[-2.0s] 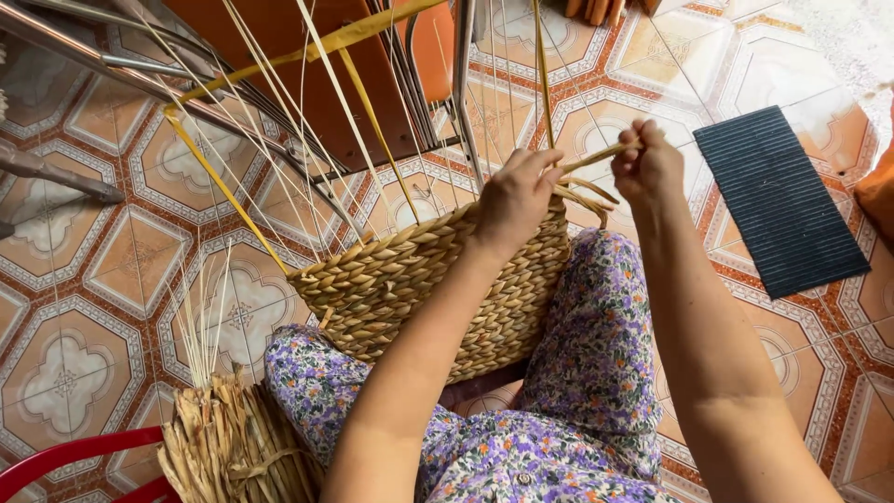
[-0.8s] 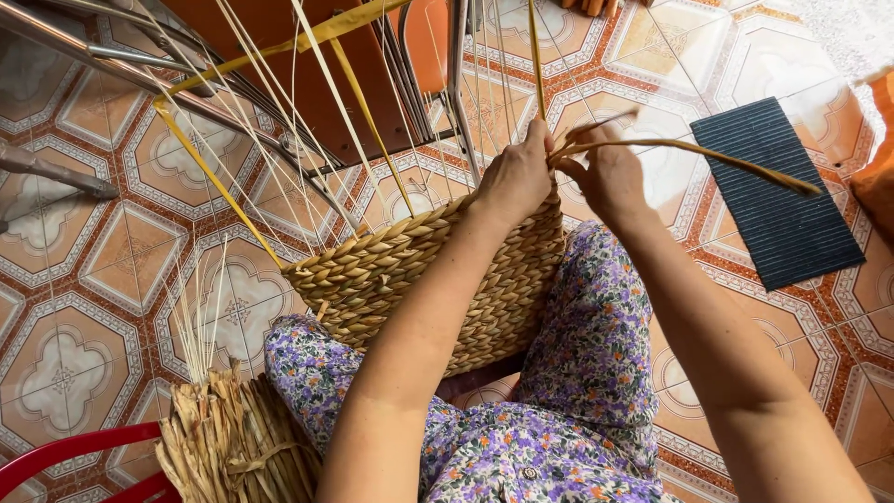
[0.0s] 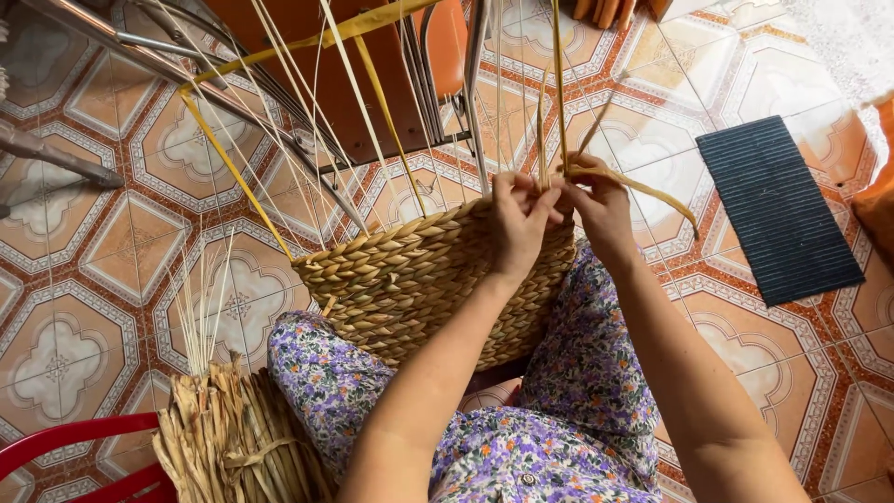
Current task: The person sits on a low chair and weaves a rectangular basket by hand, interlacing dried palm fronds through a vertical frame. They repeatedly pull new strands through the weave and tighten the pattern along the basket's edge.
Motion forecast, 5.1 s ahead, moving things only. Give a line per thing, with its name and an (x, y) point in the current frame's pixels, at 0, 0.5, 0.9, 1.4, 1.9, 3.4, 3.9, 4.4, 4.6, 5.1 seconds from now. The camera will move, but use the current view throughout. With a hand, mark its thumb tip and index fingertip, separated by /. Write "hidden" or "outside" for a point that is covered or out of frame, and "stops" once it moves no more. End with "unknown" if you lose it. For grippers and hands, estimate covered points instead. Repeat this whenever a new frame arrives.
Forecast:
long dried palm strand: (640, 186) (507, 330) (533, 317) (533, 317) (533, 317) (533, 317) (533, 317) (512, 269) (503, 250) (484, 206)
short dried palm strand: (594, 129) (527, 268) (548, 249) (563, 218) (534, 198) (490, 157) (434, 187) hidden hidden hidden
left hand: (554, 183)/(535, 181) (499, 285)/(524, 281) (524, 180)/(528, 177) (530, 162)/(541, 154) (526, 156)/(527, 159) (512, 144)/(525, 115) (501, 171)/(501, 164) (518, 185)/(509, 171) (506, 176)/(502, 185) (515, 138)/(515, 128)
right hand: (565, 181)/(567, 157) (553, 171)/(542, 154) (551, 161)/(548, 154) (559, 151)/(554, 145) (555, 152)/(557, 145) (538, 157)/(531, 155) (542, 153)/(546, 142) (564, 135)/(558, 128) (530, 174)/(518, 155) (532, 152)/(537, 151)

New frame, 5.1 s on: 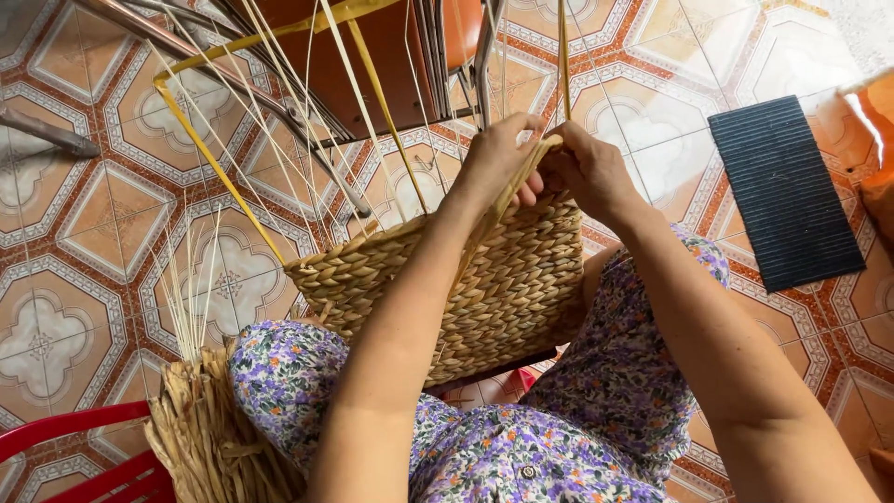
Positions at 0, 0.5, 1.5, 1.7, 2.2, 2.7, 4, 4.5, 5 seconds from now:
woven basket with yellow frame: (440, 284) (442, 286) (445, 282) (444, 282) (445, 286) (444, 284) (493, 255) stops
long dried palm strand: (496, 212) (465, 178) (396, 240) (379, 216) (370, 197) (405, 276) stops
short dried palm strand: hidden (519, 253) (519, 253) (501, 219) (463, 149) (516, 162) hidden hidden hidden
thin dried palm strand: hidden hidden hidden hidden hidden hidden hidden (215, 412) (41, 377)
left hand: (531, 136)/(529, 123) (527, 185)/(498, 122) (491, 207)/(485, 188) (534, 208)/(523, 168) (538, 201)/(523, 189) (520, 210)/(532, 207) (150, 360)/(148, 351) (213, 364)/(216, 373) outside
right hand: (548, 151)/(553, 150) (534, 164)/(533, 162) (542, 154)/(555, 153) (559, 142)/(562, 136) (529, 169)/(532, 160) (531, 168)/(536, 162) unknown

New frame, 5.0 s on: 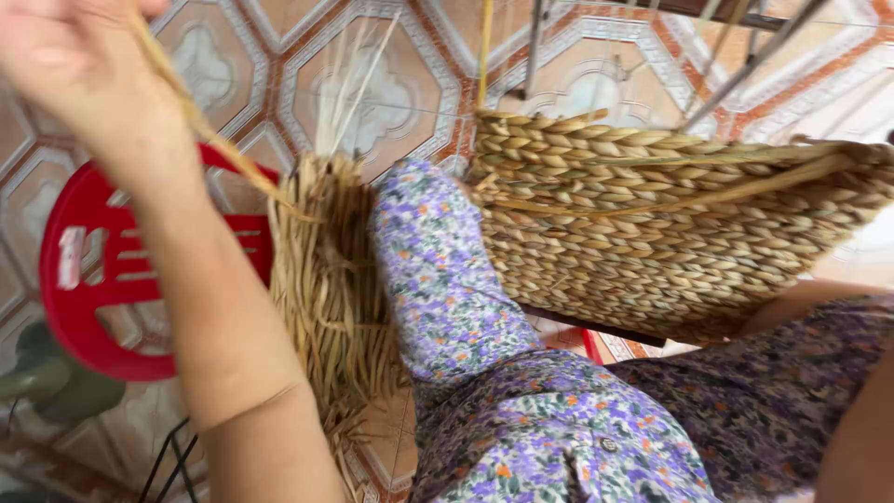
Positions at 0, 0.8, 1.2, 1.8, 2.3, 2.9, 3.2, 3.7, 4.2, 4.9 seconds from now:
woven basket with yellow frame: (664, 224) (579, 239) (581, 235) (588, 243) (575, 243) (578, 241) (573, 242) (576, 245) stops
long dried palm strand: (670, 204) (670, 204) (670, 204) (729, 186) (888, 6) hidden hidden hidden hidden hidden
thin dried palm strand: (203, 126) outside outside (719, 163) (631, 175) (549, 187) (514, 191) (596, 89) (570, 45) (481, 92)
left hand: outside (755, 167)/(753, 158) (751, 177)/(740, 169) (709, 167)/(715, 158) (760, 127)/(750, 131) (668, 193)/(684, 153) (672, 184)/(685, 163) (698, 172)/(706, 153) (772, 162)/(770, 81) (643, 177)/(654, 160)

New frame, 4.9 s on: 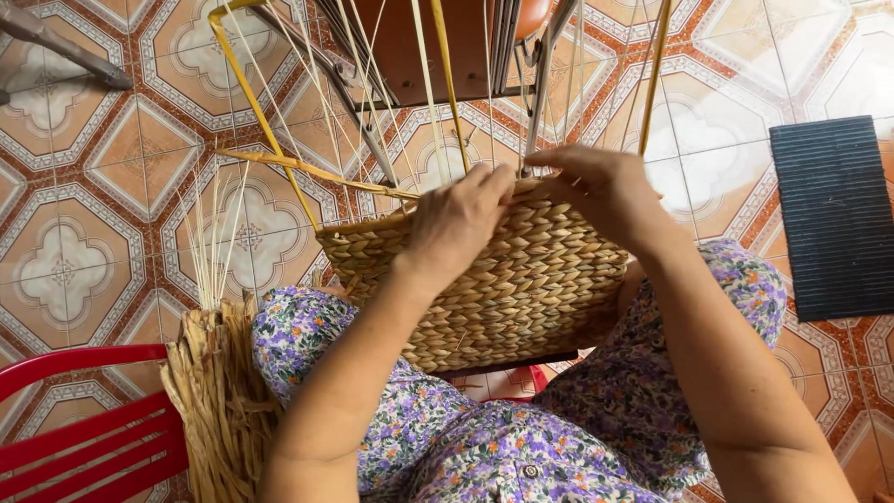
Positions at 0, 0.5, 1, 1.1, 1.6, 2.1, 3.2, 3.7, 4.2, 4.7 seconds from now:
thin dried palm strand: (335, 177) (348, 197) (370, 237) (370, 237) (469, 228) (403, 68) (334, 131) (321, 134) (321, 134) hidden
left hand: (498, 200)/(499, 185) (518, 168)/(518, 153) (470, 198)/(484, 186) (462, 203)/(469, 200) (450, 243)/(449, 229) (500, 163)/(506, 145) (477, 223)/(461, 205) (478, 223)/(462, 210) (464, 173)/(443, 129) (378, 222)/(384, 213)
right hand: (550, 168)/(544, 160) (539, 167)/(544, 157) (524, 182)/(522, 177) (523, 182)/(523, 173) (526, 190)/(510, 171) (521, 172)/(526, 161) (517, 158)/(517, 150) (489, 183)/(495, 171) (482, 178)/(485, 177) (551, 142)/(536, 121)

